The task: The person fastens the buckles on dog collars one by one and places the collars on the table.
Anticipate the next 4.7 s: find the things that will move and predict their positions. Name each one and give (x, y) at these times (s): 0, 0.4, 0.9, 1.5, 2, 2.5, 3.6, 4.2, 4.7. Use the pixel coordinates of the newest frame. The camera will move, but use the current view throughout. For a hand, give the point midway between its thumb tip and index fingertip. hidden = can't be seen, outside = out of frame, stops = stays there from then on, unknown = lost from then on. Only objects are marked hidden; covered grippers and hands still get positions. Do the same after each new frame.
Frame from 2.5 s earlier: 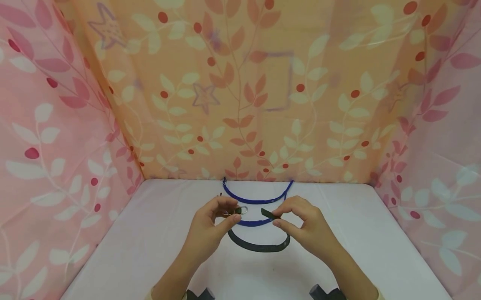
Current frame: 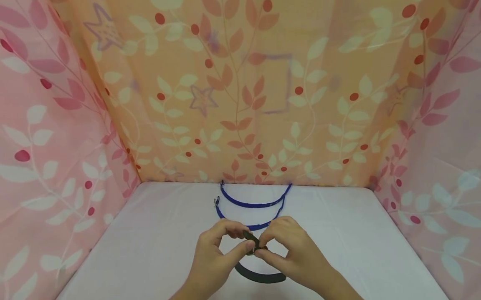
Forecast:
dark green dog collar: (260, 277) (265, 271) (254, 272) (251, 277) (256, 264) (256, 261) (255, 260) (258, 266) (257, 264)
left hand: (250, 238) (259, 239) (251, 233) (250, 234) (253, 237) (246, 232) (253, 233) (260, 242) (255, 234)
right hand: (257, 252) (264, 241) (266, 230) (272, 238) (264, 237) (261, 236) (264, 230) (264, 232) (262, 234)

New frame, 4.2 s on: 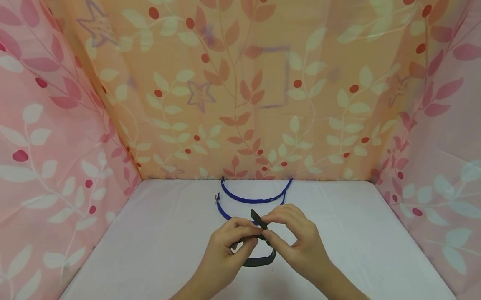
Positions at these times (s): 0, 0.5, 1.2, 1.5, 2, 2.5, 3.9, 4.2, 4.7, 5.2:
dark green dog collar: (257, 262) (256, 260) (251, 259) (252, 262) (253, 260) (254, 260) (253, 229) (255, 226) (255, 222) (255, 218)
left hand: (259, 238) (254, 230) (251, 233) (252, 235) (255, 237) (256, 237) (235, 225) (236, 220) stops
right hand: (262, 228) (261, 230) (262, 232) (268, 236) (274, 239) (275, 239) (271, 237) (273, 237) (271, 239) (269, 219)

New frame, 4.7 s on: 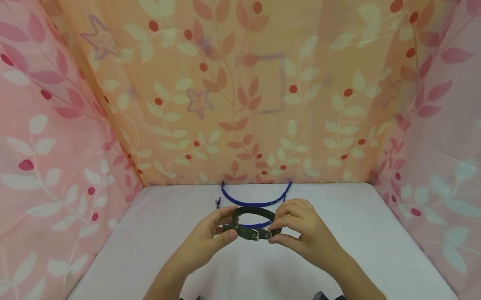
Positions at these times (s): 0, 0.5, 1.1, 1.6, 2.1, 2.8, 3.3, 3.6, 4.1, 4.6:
dark green dog collar: (254, 223) (248, 225) (205, 225) (195, 228) (195, 236) (194, 242) stops
left hand: (238, 220) (235, 218) (195, 227) (181, 231) (181, 239) (181, 246) (182, 240) (187, 233) (205, 219) (212, 209)
right hand: (269, 239) (268, 220) (227, 218) (210, 225) (207, 236) (207, 244) (209, 242) (219, 235) (250, 215) (273, 200)

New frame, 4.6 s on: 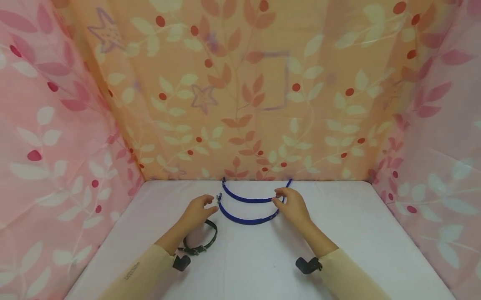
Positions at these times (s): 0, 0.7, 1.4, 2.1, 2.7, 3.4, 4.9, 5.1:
blue dog collar: (252, 222) (252, 221) (252, 221) (253, 227) (256, 231) (260, 247) (263, 256) (264, 253)
left hand: (214, 204) (218, 198) (218, 203) (217, 198) (221, 193) (230, 213) (250, 228) (252, 229)
right hand: (274, 196) (286, 193) (284, 199) (286, 193) (285, 190) (281, 206) (266, 236) (266, 234)

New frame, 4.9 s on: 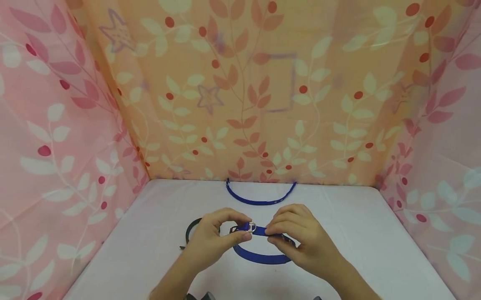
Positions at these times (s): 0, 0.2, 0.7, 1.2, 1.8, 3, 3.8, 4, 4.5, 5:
blue dog collar: (262, 259) (263, 256) (264, 252) (267, 255) (271, 270) (263, 253) (259, 255) (263, 259) (267, 258) (257, 251)
left hand: (251, 230) (253, 232) (258, 235) (257, 231) (258, 232) (238, 216) (240, 214) (247, 219) (265, 231) (257, 224)
right hand: (267, 239) (267, 237) (265, 236) (263, 233) (262, 238) (266, 230) (262, 231) (261, 234) (271, 221) (273, 220)

